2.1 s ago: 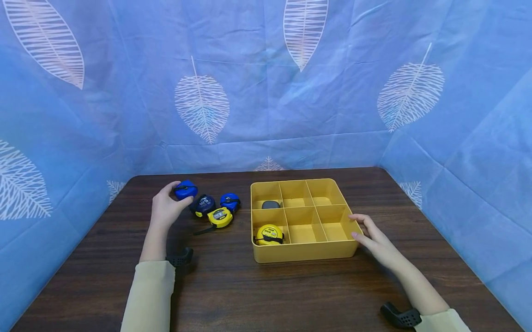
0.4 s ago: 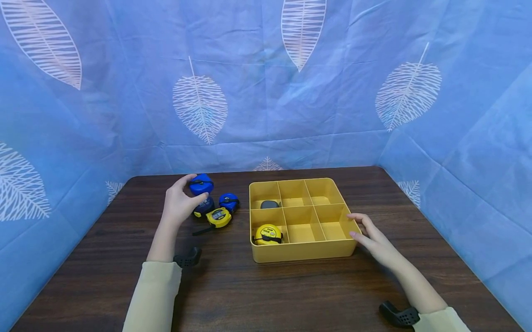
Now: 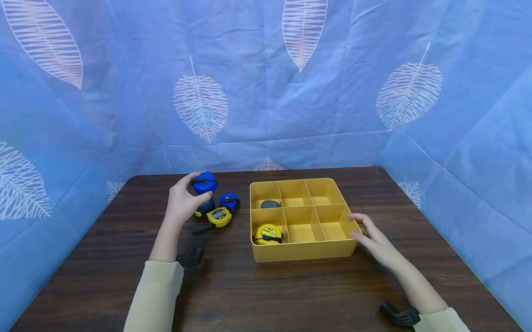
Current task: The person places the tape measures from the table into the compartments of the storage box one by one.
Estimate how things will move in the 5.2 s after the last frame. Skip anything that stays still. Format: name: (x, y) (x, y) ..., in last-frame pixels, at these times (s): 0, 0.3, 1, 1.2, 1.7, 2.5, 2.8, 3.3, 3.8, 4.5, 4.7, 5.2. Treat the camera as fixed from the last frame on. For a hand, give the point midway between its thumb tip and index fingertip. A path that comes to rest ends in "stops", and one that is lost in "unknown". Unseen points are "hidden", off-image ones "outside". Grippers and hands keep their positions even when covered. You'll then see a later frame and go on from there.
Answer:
blue tape measure: (205, 183) (211, 182) (227, 185) (231, 188) (236, 186) (256, 188) (259, 188) (266, 186) (271, 180) (285, 175) (286, 174) (285, 167)
left hand: (211, 182) (217, 182) (234, 186) (238, 187) (243, 186) (263, 188) (265, 187) (273, 185) (279, 179) (292, 174) (293, 174) (293, 168)

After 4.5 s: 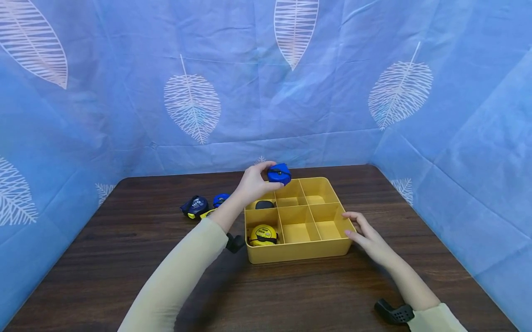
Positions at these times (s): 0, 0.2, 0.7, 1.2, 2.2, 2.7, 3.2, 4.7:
blue tape measure: (279, 174) (280, 174) (279, 167) (283, 170) (286, 174) (287, 177) (288, 181) (292, 194)
left hand: (286, 174) (287, 174) (287, 168) (290, 170) (293, 173) (294, 176) (295, 181) (300, 193)

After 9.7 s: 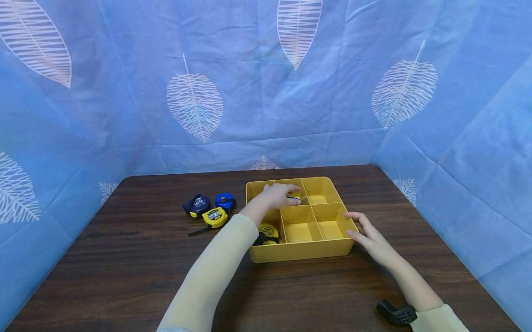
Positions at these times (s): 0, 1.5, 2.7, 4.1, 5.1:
left hand: (308, 195) (314, 189) (309, 185) (269, 182) (237, 181)

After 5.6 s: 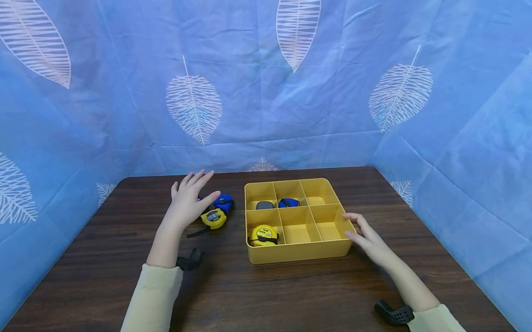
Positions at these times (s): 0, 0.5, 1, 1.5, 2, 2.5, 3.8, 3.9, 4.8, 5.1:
left hand: (223, 182) (215, 183) (209, 184) (205, 188) (200, 193) (197, 199) unknown

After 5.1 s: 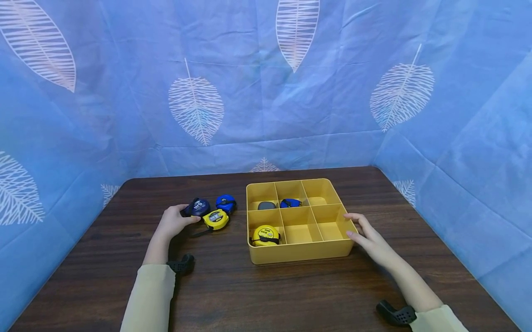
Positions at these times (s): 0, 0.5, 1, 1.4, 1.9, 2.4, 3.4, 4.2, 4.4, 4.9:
dark navy tape measure with yellow button: (197, 207) (196, 209) (194, 209) (193, 208) (195, 203) (198, 199) (204, 194) (214, 193) (215, 193) (221, 194)
left hand: (200, 211) (199, 212) (197, 211) (195, 210) (197, 206) (200, 203) (206, 197) (217, 197) (218, 198) (224, 197)

